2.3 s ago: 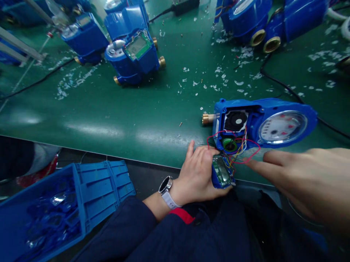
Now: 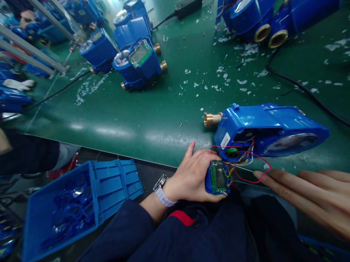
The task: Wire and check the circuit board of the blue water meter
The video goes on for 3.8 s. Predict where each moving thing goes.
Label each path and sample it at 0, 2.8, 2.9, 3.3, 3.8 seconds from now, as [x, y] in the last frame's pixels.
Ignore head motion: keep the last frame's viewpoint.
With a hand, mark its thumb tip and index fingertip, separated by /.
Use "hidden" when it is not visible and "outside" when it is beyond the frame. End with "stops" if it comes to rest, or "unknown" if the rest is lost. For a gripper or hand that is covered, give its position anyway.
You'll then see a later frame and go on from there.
screwdriver with dark green handle: hidden [252, 168] [250, 167] [248, 167] [244, 167]

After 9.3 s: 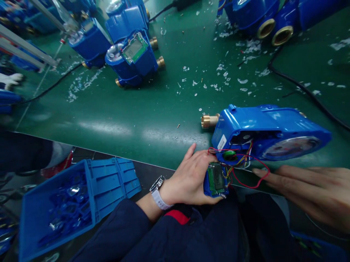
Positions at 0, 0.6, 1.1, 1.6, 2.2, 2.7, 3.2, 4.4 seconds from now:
blue water meter with open wiring compartment: [265, 135] [263, 135] [262, 130] [261, 131] [263, 137] hidden hidden [260, 128]
screwdriver with dark green handle: [254, 172] [253, 171] [248, 177] [248, 173] [250, 172] hidden hidden [252, 193]
left hand: [224, 197]/[222, 163] [224, 198]/[221, 164] [225, 197]/[222, 162] [226, 195]/[222, 161] [223, 202]/[222, 166] [227, 196]/[224, 163] [224, 207]/[225, 168] [225, 199]/[222, 163]
right hand: [287, 184]/[257, 173] [281, 182]/[255, 173] [295, 208]/[250, 177] [282, 192]/[249, 174] [273, 181]/[248, 172] unknown

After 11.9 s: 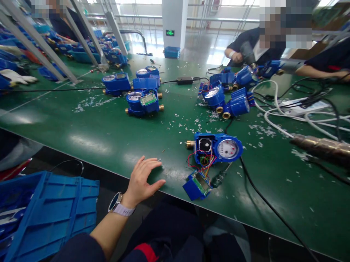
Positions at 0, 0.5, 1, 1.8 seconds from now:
green circuit board with LCD in blue holder: [197, 186] [199, 184] [195, 183] [188, 185]
screwdriver with dark green handle: [221, 175] [221, 175] [221, 175] [228, 209]
black heat gun with metal nozzle: hidden [331, 185] [325, 172] [325, 172]
left hand: [166, 181]/[162, 165] [206, 211]/[194, 172] [193, 197]/[193, 169] [190, 199]/[189, 171]

